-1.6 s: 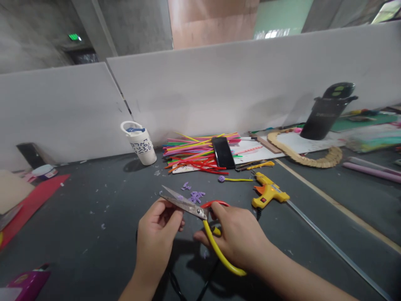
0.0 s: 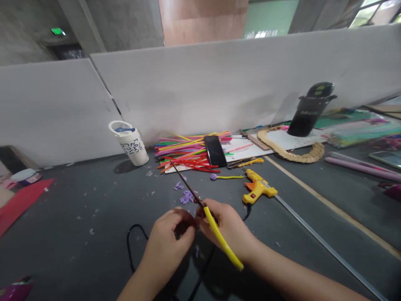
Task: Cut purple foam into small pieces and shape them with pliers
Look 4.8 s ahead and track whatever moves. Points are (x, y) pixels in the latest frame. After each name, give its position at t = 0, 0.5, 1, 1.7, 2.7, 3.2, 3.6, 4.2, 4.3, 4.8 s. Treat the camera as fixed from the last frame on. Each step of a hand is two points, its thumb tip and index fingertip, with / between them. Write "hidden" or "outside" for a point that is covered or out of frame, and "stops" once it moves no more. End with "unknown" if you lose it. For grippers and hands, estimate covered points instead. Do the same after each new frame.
scissors with yellow and red handles: (205, 208) (205, 209) (205, 210) (198, 219) (197, 221) stops
left hand: (190, 225)/(198, 228) (191, 226)/(198, 224) (180, 208)/(178, 207) (174, 206)/(170, 204) (175, 206)/(175, 207) (174, 207)/(173, 208) (170, 207)/(168, 205) (171, 207)/(172, 206) stops
right hand: (201, 220)/(202, 224) (201, 222)/(203, 222) (188, 230)/(199, 217) (185, 242)/(198, 218) (184, 240)/(200, 223) (184, 233)/(203, 228) (183, 240)/(199, 221) (182, 243)/(199, 222) (183, 242)/(200, 222) (181, 247)/(198, 222)

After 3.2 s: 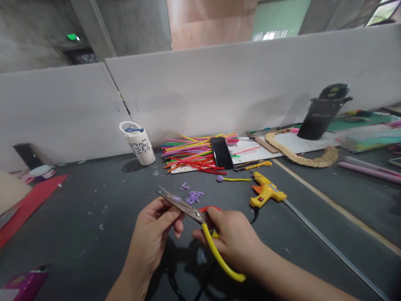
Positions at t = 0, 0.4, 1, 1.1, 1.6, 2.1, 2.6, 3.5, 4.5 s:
right hand: (191, 233)/(209, 229) (189, 240)/(205, 222) (189, 243)/(206, 223) (189, 242)/(206, 223) (188, 246)/(204, 223) (187, 244)/(206, 225) (187, 245)/(207, 227) (190, 233)/(209, 230) (189, 244)/(208, 227)

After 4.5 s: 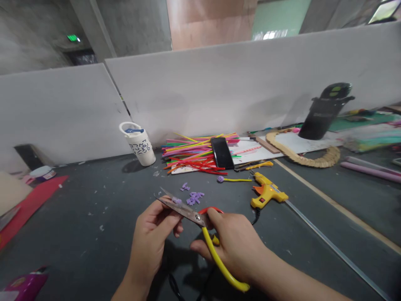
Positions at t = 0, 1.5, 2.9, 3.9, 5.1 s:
scissors with yellow and red handles: (204, 226) (204, 223) (219, 206) (204, 220) (202, 224)
small purple foam piece: (177, 201) (178, 201) (205, 230) (181, 196) (177, 201)
left hand: (179, 210)/(180, 209) (182, 210)/(182, 209) (206, 234)/(205, 235) (182, 208)/(181, 207) (180, 209)/(180, 211)
right hand: (189, 246)/(209, 229) (191, 242)/(210, 226) (210, 224)/(212, 226) (190, 239)/(204, 217) (189, 239)/(207, 224)

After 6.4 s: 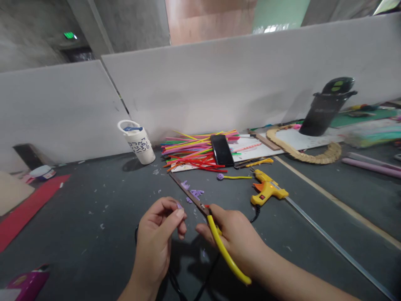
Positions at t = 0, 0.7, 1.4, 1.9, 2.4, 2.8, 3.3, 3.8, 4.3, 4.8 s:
scissors with yellow and red handles: (209, 217) (203, 221) (217, 202) (221, 199) (223, 195) (221, 200) (202, 218) (202, 221) stops
small purple foam piece: (179, 207) (177, 198) (202, 219) (205, 228) (204, 222) (204, 222) (179, 195) (176, 199) stops
left hand: (183, 208)/(180, 210) (184, 209)/(183, 208) (199, 223)/(202, 232) (206, 223)/(208, 228) (205, 221)/(202, 225) (207, 222)/(206, 226) (180, 206)/(179, 206) stops
right hand: (194, 227)/(208, 226) (192, 235)/(208, 222) (205, 217)/(207, 220) (203, 216)/(206, 223) (204, 208)/(209, 214) (204, 213)/(205, 216) (188, 244)/(202, 215) (188, 243)/(205, 221) (188, 239)/(206, 223) (188, 239)/(207, 223)

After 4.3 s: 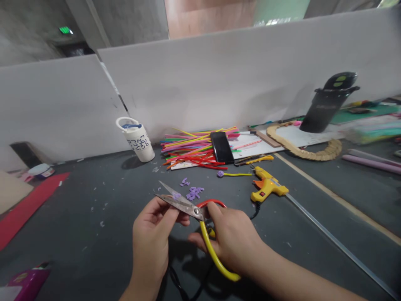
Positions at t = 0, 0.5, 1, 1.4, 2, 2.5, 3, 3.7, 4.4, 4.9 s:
scissors with yellow and red handles: (202, 219) (202, 219) (204, 216) (216, 202) (224, 194) (219, 198) (227, 192) (204, 219) stops
small purple foam piece: (177, 196) (176, 197) (177, 202) (194, 210) (204, 219) (206, 223) (199, 214) (177, 198) (177, 195) (176, 195)
left hand: (179, 203)/(180, 203) (179, 203)/(180, 204) (179, 204)/(178, 204) (193, 214)/(194, 220) (203, 221)/(203, 226) (205, 220)/(205, 224) (202, 214)/(200, 218) (183, 204)/(180, 201) (185, 204)/(182, 203) (185, 204)/(182, 204)
right hand: (188, 236)/(206, 220) (189, 236)/(207, 220) (193, 223)/(208, 223) (204, 215)/(207, 217) (208, 204)/(212, 214) (207, 216)/(208, 219) (211, 203)/(215, 211) (187, 243)/(203, 220) (191, 235)/(205, 222) (191, 233)/(205, 223)

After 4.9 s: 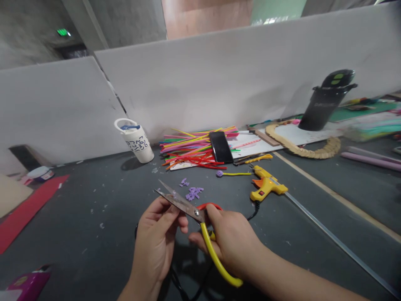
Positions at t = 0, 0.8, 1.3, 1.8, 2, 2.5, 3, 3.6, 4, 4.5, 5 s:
scissors with yellow and red handles: (202, 221) (219, 194) (230, 179) (226, 183) (227, 180) (226, 180) (223, 180) (212, 191) (212, 194) (217, 190) (212, 196)
small purple foam piece: (175, 196) (203, 219) hidden hidden hidden hidden hidden hidden hidden hidden hidden
left hand: (184, 204)/(181, 205) (206, 217)/(204, 222) (178, 201)/(180, 206) (175, 186)/(173, 179) (177, 192)/(176, 185) (182, 199)/(188, 200) (206, 195)/(205, 185) (205, 207)/(197, 206) (208, 210)/(197, 209) (208, 210)/(196, 208) (209, 213)/(203, 208)
right hand: (190, 233)/(205, 224) (204, 211)/(207, 214) (215, 184)/(224, 196) (210, 188)/(219, 196) (213, 186)/(220, 194) (212, 185)/(218, 193) (208, 188)/(208, 186) (200, 205)/(203, 209) (207, 212)/(209, 212) (206, 205)/(207, 209) (208, 211)/(209, 212)

